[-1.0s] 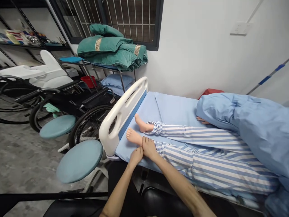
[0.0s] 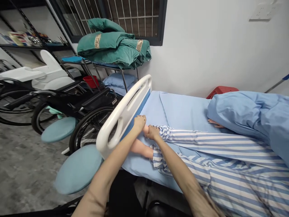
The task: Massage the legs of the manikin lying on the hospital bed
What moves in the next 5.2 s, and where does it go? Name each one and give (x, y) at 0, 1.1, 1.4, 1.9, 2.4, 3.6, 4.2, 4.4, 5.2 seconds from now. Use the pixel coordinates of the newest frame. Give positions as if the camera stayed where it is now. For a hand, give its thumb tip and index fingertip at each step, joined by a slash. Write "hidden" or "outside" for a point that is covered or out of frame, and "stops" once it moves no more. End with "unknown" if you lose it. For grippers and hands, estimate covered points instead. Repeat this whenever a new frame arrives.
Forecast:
manikin in striped pajamas: (226, 160) (224, 159) (223, 159) (223, 161) (228, 162) (226, 162) (228, 161) (225, 159) (232, 168)
right hand: (146, 135)/(149, 129) (146, 134)/(149, 129) (146, 135)/(149, 130) (148, 136)/(148, 130) (147, 152)/(146, 141) (146, 138)/(149, 127) (147, 139)/(148, 127) (147, 139)/(149, 126) (141, 153)/(142, 140)

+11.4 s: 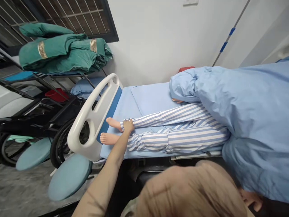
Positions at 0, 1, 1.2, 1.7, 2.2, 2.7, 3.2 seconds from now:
black padded stool: (150, 178) (150, 178) (162, 182) (165, 184) (163, 185) (162, 183) (158, 186)
left hand: (134, 126)/(132, 121) (135, 140)/(136, 139) (146, 171)/(147, 170) (152, 171)/(151, 170) (151, 176)/(150, 179) (149, 174)/(147, 177) (146, 183)/(146, 176)

